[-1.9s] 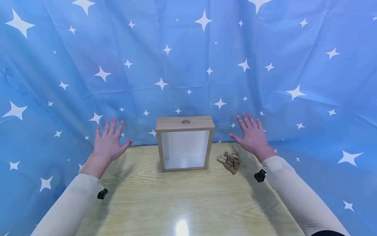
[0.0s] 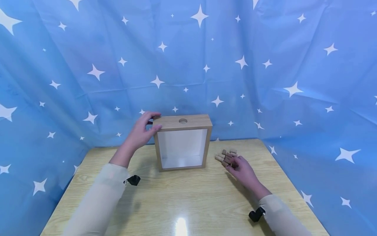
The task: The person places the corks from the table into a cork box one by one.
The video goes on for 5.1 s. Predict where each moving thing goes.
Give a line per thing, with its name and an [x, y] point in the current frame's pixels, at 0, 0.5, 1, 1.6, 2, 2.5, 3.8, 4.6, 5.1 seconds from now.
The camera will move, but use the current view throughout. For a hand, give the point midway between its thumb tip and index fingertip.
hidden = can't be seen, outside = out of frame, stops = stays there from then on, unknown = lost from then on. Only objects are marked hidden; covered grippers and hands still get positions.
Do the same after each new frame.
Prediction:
brown cork: [231, 169] [231, 169] [231, 168] [232, 167] [229, 159] [230, 149] [220, 121] [194, 114] [186, 116]
right hand: [232, 167] [234, 166] [234, 167] [235, 167] [234, 159] [233, 149] [221, 122] [198, 112] [191, 116]

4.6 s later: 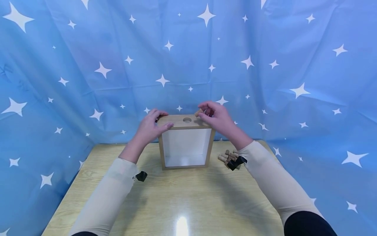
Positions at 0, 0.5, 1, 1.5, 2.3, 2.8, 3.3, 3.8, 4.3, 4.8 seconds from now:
brown cork: [199, 113] [191, 115] [188, 117] [188, 120] [172, 156] stops
right hand: [202, 112] [196, 115] [192, 116] [191, 117] [200, 118] [220, 120] [231, 133] [238, 144] [243, 156] [242, 162]

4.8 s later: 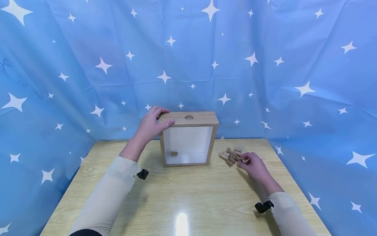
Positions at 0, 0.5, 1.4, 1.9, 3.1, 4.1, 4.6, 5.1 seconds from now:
brown cork: [240, 163] [239, 163] [240, 163] [240, 155] [230, 119] [205, 106] [196, 109] [191, 113]
right hand: [244, 161] [243, 163] [244, 165] [244, 157] [235, 121] [211, 109] [203, 111] [197, 113]

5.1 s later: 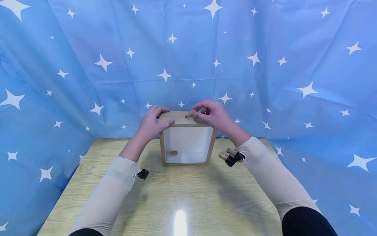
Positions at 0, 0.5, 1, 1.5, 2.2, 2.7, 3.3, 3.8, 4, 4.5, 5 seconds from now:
brown cork: [192, 113] [190, 117] [194, 158] stops
right hand: [198, 112] [195, 115] [198, 115] [209, 115] [234, 131] [234, 149] [234, 163] stops

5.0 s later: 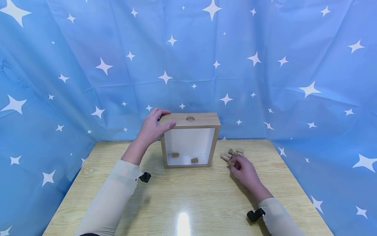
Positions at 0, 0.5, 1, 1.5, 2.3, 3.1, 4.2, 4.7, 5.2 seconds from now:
brown cork: [231, 163] [231, 152] [231, 138] [232, 128] [217, 114] [202, 112] [192, 117] [191, 118] [202, 161]
right hand: [236, 165] [237, 154] [236, 140] [236, 129] [221, 116] [207, 114] [198, 116] stops

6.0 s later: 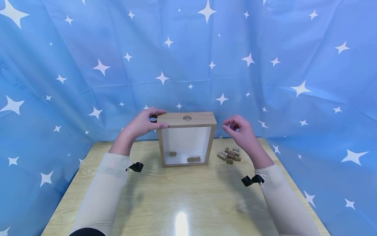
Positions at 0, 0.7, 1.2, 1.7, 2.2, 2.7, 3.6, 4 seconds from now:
brown cork: [230, 161] [230, 161] [230, 161] [230, 160] [229, 161] [229, 160] [232, 135] [230, 124]
right hand: [228, 126] [234, 155] [233, 160] [234, 161] [232, 162] [233, 160] [236, 135] [233, 126]

